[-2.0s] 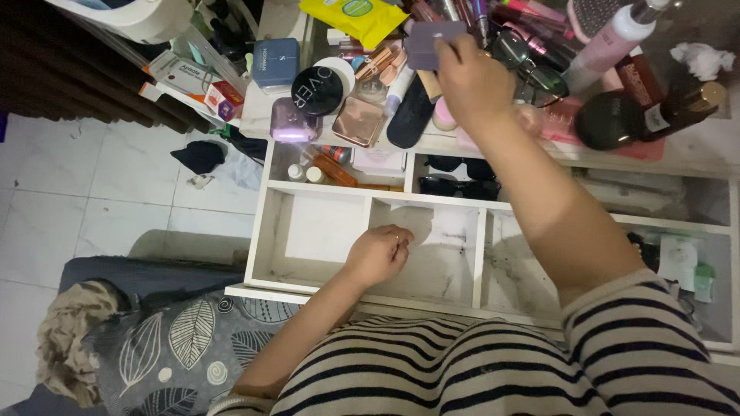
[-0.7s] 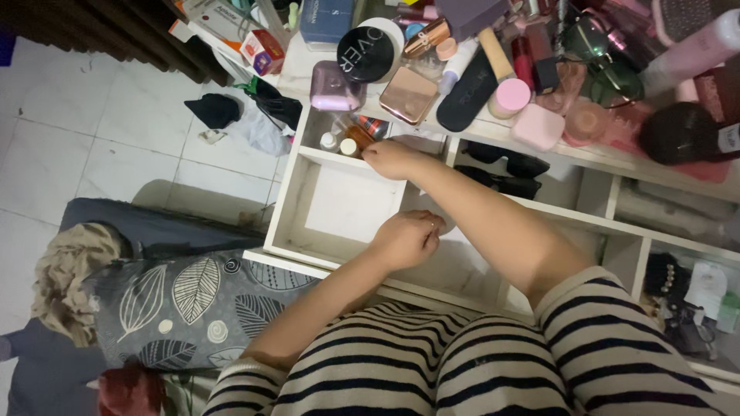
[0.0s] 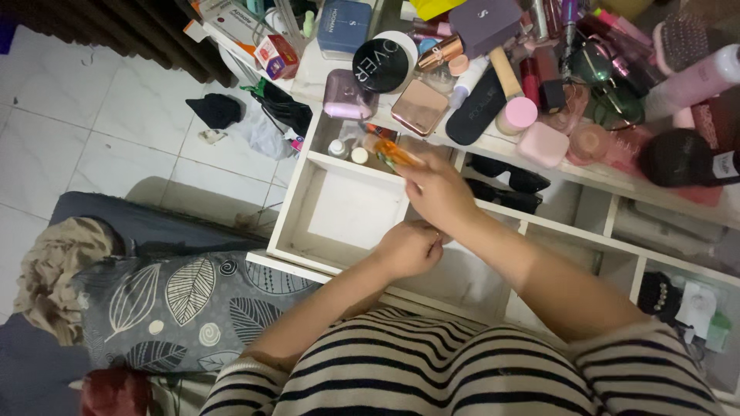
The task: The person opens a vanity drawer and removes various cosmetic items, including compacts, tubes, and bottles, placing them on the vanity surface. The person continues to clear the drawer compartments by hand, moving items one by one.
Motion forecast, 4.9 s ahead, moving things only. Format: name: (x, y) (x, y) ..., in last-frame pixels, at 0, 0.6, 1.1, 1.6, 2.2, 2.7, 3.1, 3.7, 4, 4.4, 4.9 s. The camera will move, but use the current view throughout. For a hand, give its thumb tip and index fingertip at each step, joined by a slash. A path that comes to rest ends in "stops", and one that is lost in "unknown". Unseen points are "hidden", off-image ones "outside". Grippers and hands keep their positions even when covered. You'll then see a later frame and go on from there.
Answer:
clear orange bottle: (391, 151) (437, 25) (410, 17) (419, 23) stops
small white spray bottle: (338, 149) (338, 149) (338, 149) (338, 149) (334, 150) (336, 150) (350, 144) (490, 131) (503, 124) (500, 110) (488, 100)
small yellow bottle with cream cap: (360, 156) (360, 156) (360, 156) hidden hidden hidden hidden (510, 158) (529, 152) (521, 148) (519, 142)
right hand: (408, 181)/(399, 168) (456, 53)/(453, 39) (428, 34)/(425, 10) (352, 166)/(341, 136) (343, 157)/(331, 145) (345, 154)/(337, 146) (358, 158)/(355, 146) (503, 141)/(496, 115) (517, 137)/(509, 120) (510, 120)/(510, 96) (501, 116)/(501, 97)

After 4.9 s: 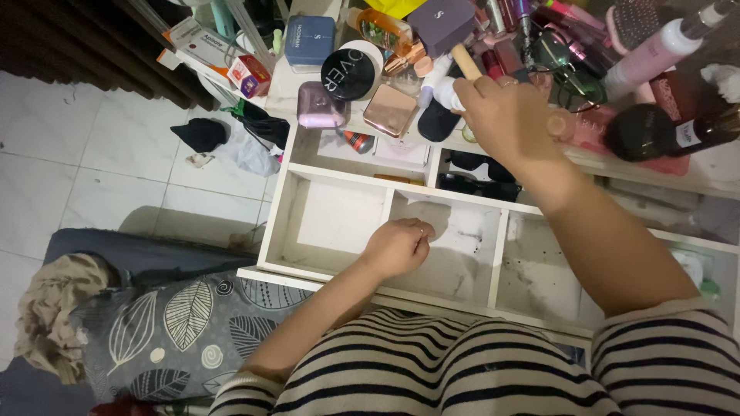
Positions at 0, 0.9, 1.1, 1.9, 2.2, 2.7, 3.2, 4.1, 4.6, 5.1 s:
small white spray bottle: (450, 95) (589, 152) (591, 143) (598, 126) stops
orange and grey tube: (357, 141) (357, 141) (357, 141) (357, 141) (357, 141) (356, 142) (354, 180) (473, 67) stops
left hand: (424, 240)/(430, 237) (421, 244)/(428, 241) (419, 245)/(426, 241) (368, 176)/(369, 160) (365, 136)/(349, 129) (351, 162)/(358, 154) (347, 211)/(360, 197) (461, 101)/(459, 53) (378, 169)/(377, 163) (388, 146)/(379, 141)
right hand: (468, 109)/(464, 91) (583, 157)/(599, 152) (585, 150)/(601, 143) (492, 234)/(500, 212) (462, 249)/(461, 234) (462, 252)/(461, 241) (466, 248)/(471, 222) (457, 251)/(474, 214) (458, 250)/(475, 215) (457, 251)/(468, 220)

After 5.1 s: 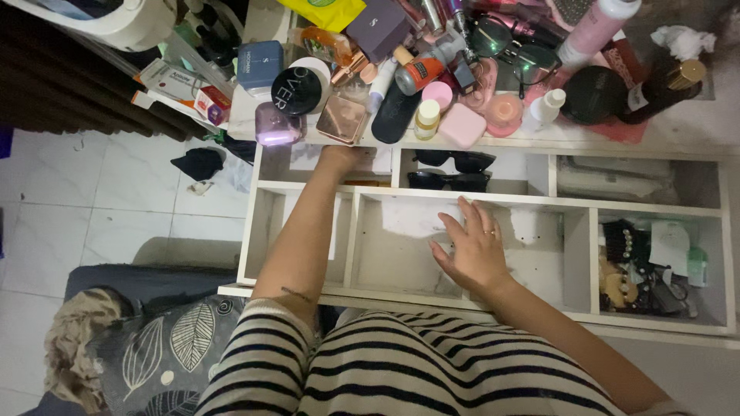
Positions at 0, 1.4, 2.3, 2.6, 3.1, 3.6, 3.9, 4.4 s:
pale pink square box: (372, 159) (351, 177) (685, 164) (705, 120) (706, 100) stops
black sunglasses: (450, 171) (450, 171) (450, 171) (450, 171) (450, 171) (433, 169) stops
left hand: (367, 150)/(359, 146) (325, 170)/(328, 183) (407, 242)/(419, 220) (406, 247)/(416, 230) (399, 246)/(406, 230) (404, 245)/(410, 233) (407, 247)/(412, 236) (409, 248)/(413, 238)
right hand: (434, 246)/(443, 215) (438, 244)/(443, 218) (695, 191)/(729, 192) (715, 147)/(711, 150) (500, 193)/(500, 176) (443, 159)/(449, 142) (442, 152)/(441, 138) (453, 193)/(445, 149)

